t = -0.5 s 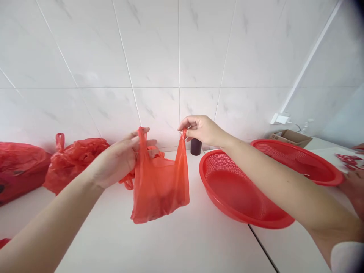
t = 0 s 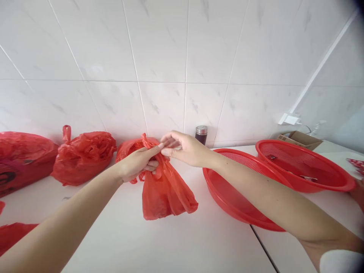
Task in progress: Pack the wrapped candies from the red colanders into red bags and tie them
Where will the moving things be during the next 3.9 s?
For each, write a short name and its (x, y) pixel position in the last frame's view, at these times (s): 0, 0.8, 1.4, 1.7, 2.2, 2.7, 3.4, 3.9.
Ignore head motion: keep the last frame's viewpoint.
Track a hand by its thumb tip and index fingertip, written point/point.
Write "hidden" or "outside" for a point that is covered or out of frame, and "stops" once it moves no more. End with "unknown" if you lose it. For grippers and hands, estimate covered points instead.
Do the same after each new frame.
small red plastic bag: (165, 191) (159, 190) (167, 199) (161, 203) (172, 223) (177, 219) (178, 211) (176, 212)
left hand: (168, 145)/(167, 159) (161, 157)/(164, 166) (158, 173)/(176, 162) (142, 190)/(156, 179) (167, 184)/(172, 190) (160, 194)/(164, 200) (162, 195)/(166, 193) (162, 194)/(164, 191)
right hand: (163, 152)/(161, 146) (167, 174)/(166, 170) (173, 167)/(171, 173) (195, 172)/(193, 176) (182, 192)/(179, 197) (190, 186)/(186, 189) (186, 185)/(185, 186) (179, 199)/(183, 185)

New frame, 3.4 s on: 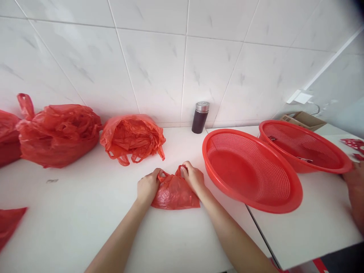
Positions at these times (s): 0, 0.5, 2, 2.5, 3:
small red plastic bag: (174, 193) (172, 193) (167, 192) (172, 197) (154, 200)
left hand: (157, 177)/(161, 175) (157, 176)/(160, 173) (154, 174)/(162, 178) (125, 164)/(125, 156) (154, 186)/(151, 189)
right hand: (183, 167)/(182, 168) (175, 181)/(180, 167) (186, 169)/(187, 169) (190, 168)/(189, 170) (194, 166)/(191, 163)

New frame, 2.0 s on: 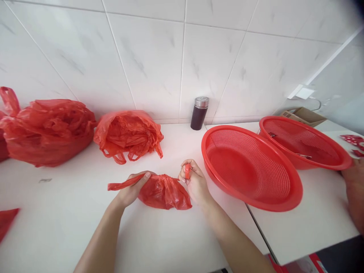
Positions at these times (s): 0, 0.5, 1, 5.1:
small red plastic bag: (165, 192) (170, 197) (151, 201) hidden
left hand: (152, 173)/(159, 176) (120, 163)/(120, 155) (151, 186)/(147, 190) unknown
right hand: (184, 167)/(185, 168) (189, 166)/(188, 169) (192, 165)/(189, 161) outside

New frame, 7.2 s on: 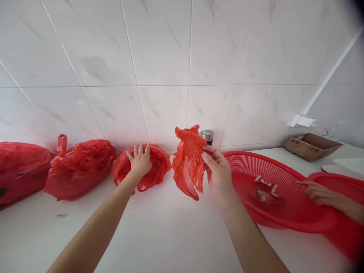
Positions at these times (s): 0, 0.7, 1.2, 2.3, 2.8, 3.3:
small red plastic bag: (189, 161) (175, 222) (135, 243) (158, 246) (163, 266) outside
left hand: (149, 157)/(149, 143) (133, 210)/(130, 204) (151, 245)/(144, 224) outside/(138, 244) (121, 255)/(125, 227) (145, 256)/(152, 227)
right hand: (206, 152)/(205, 147) (208, 193)/(206, 176) (159, 243)/(155, 234) (183, 247)/(171, 233) outside/(184, 249) (258, 232)/(238, 202)

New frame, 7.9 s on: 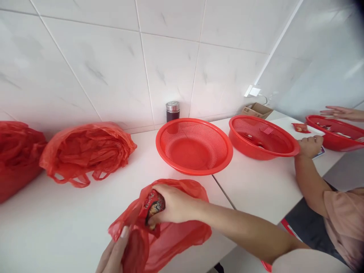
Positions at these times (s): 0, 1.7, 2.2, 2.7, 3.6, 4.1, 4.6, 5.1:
small red plastic bag: hidden (66, 217) (106, 219) (122, 221) (130, 218) (125, 222) (87, 265) (125, 218)
handful of wrapped candies: (154, 205) (79, 218) (109, 215) (123, 214) (135, 213) (124, 226) outside hidden
right hand: (149, 232)/(148, 201) (187, 136)/(170, 153) (150, 204)/(140, 215) (159, 204)/(153, 202) (150, 196)/(143, 194) (196, 208)/(213, 193) (173, 158)/(160, 170) (112, 166)/(87, 152)

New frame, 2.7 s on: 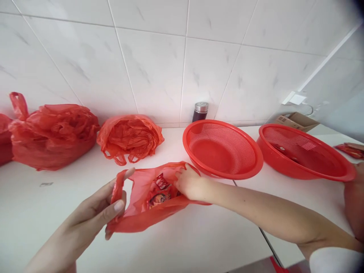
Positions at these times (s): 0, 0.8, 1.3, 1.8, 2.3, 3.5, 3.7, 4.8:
small red plastic bag: (154, 199) (161, 199) (164, 199) (164, 214) (174, 193) (175, 200) (168, 199) (170, 200)
handful of wrapped candies: (160, 193) (166, 196) (163, 202) (151, 221) hidden hidden hidden hidden
right hand: (181, 195)/(176, 191) (176, 185)/(169, 182) (231, 204)/(248, 195) (227, 150)/(213, 158) (171, 148)/(155, 133) (193, 179)/(203, 190) (200, 186)/(201, 196) (174, 192)/(182, 172)

